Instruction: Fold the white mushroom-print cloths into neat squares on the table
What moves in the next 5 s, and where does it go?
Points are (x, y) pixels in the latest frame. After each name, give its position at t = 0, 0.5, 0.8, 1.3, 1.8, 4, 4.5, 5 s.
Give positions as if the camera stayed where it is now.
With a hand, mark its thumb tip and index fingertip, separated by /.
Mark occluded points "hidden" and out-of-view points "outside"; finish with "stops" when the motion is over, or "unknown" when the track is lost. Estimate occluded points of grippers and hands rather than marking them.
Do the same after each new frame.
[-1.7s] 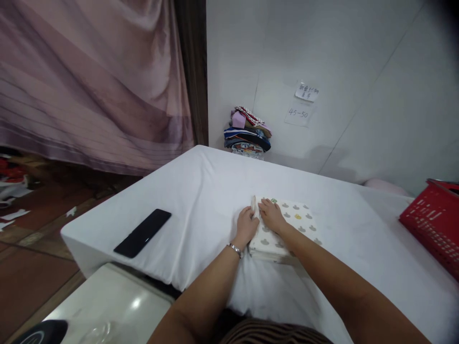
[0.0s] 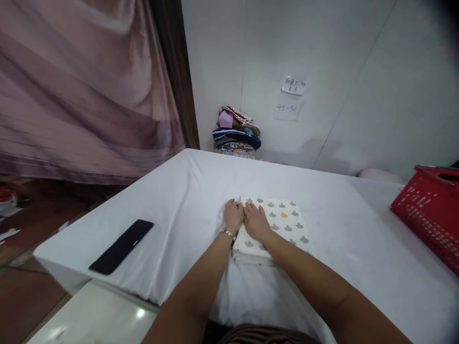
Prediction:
folded white mushroom-print cloth: (273, 229) (272, 228) (274, 228) (273, 228) (273, 228) (272, 226) (302, 236) (297, 242)
left hand: (240, 203)/(241, 206) (240, 202)/(240, 203) (255, 208)/(251, 201) (260, 221)/(254, 210) (260, 221)/(254, 210) (248, 225)/(236, 217) (275, 232)/(261, 222) (273, 224)/(263, 208)
right hand: (245, 216)/(241, 206) (239, 236)/(240, 222) (238, 236)/(238, 222) (275, 250)/(268, 233) (289, 231)/(290, 221) unknown

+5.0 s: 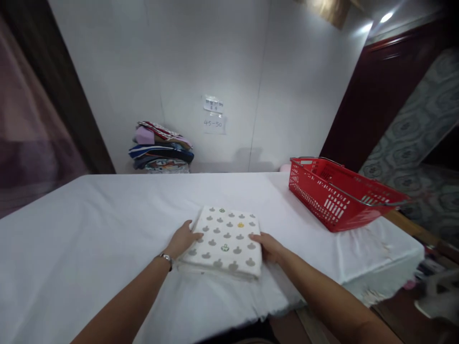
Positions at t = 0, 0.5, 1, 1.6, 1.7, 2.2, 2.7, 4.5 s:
folded white mushroom-print cloth: (224, 241) (226, 242) (229, 250) (241, 252) (241, 250) (221, 246) (214, 247) (217, 244)
left hand: (201, 233)/(192, 221) (201, 239)/(199, 236) (203, 261)/(212, 264) (213, 248)/(210, 252) (214, 247)/(210, 249) (193, 234)/(189, 238) (191, 250)/(187, 252) (188, 233)/(187, 240)
right hand: (248, 237)/(247, 235) (250, 216)/(250, 207) (244, 226)/(245, 223) (252, 225)/(253, 235) (249, 226)/(249, 237) (237, 231)/(242, 234) (214, 249)/(212, 235) (191, 239)/(186, 236)

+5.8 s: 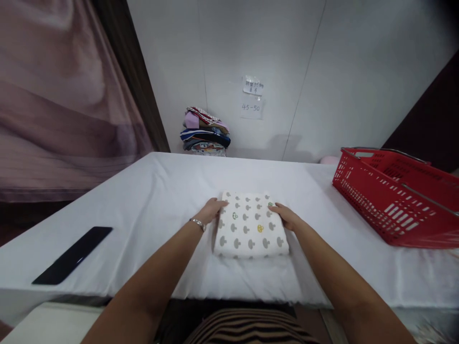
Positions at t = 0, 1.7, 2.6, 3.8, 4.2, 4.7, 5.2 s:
folded white mushroom-print cloth: (250, 225) (231, 210) (230, 205) (229, 209) stops
left hand: (230, 201)/(221, 198) (205, 192)/(197, 184) (215, 230)/(216, 216) (211, 228)/(216, 214) (251, 211)/(249, 202) (259, 215)/(257, 205) (259, 217)/(257, 208)

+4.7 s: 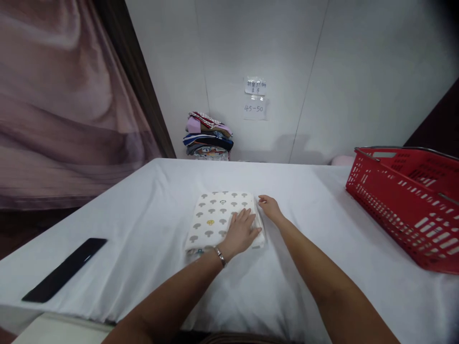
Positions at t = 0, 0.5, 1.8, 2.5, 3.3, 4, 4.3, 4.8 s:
right hand: (259, 203)/(256, 198) (253, 198)/(249, 192) (253, 192)/(251, 193) (259, 209)/(262, 214) (251, 224)/(261, 211) (256, 206)/(256, 203) (250, 219)/(254, 220) (247, 221)/(252, 213)

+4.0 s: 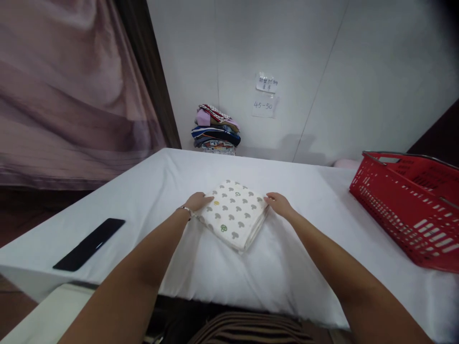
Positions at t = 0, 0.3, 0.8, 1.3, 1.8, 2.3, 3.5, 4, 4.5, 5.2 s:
left hand: (213, 198)/(208, 201) (219, 189)/(216, 185) (221, 196)/(220, 191) (227, 241)/(230, 224) (219, 240)/(221, 228) (219, 240)/(221, 230) (225, 235)/(227, 230) (226, 234)/(228, 232) stops
right hand: (266, 199)/(265, 196) (259, 211)/(263, 212) (257, 212)/(261, 206) (266, 213)/(268, 210) (266, 221)/(272, 227) (268, 222)/(270, 220) (254, 227)/(249, 226) (255, 228)/(251, 229) stops

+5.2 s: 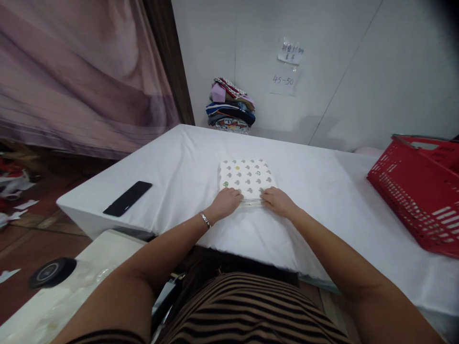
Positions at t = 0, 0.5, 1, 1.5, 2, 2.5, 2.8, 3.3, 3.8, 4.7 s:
left hand: (239, 200)/(240, 201) (238, 198)/(241, 198) (241, 207)/(242, 202) (240, 202)/(239, 201) (236, 205)/(238, 197) (234, 205)/(239, 197) (240, 207)/(246, 198) (237, 209)/(245, 200) (242, 189)/(237, 178) (239, 169)/(231, 162)
right hand: (262, 201)/(260, 201) (261, 201)/(258, 198) (262, 204)/(257, 200) (265, 200)/(259, 197) (265, 203)/(259, 197) (265, 203)/(258, 199) (266, 205)/(258, 200) (253, 189)/(254, 181) (255, 190)/(257, 183) (254, 176)/(258, 168)

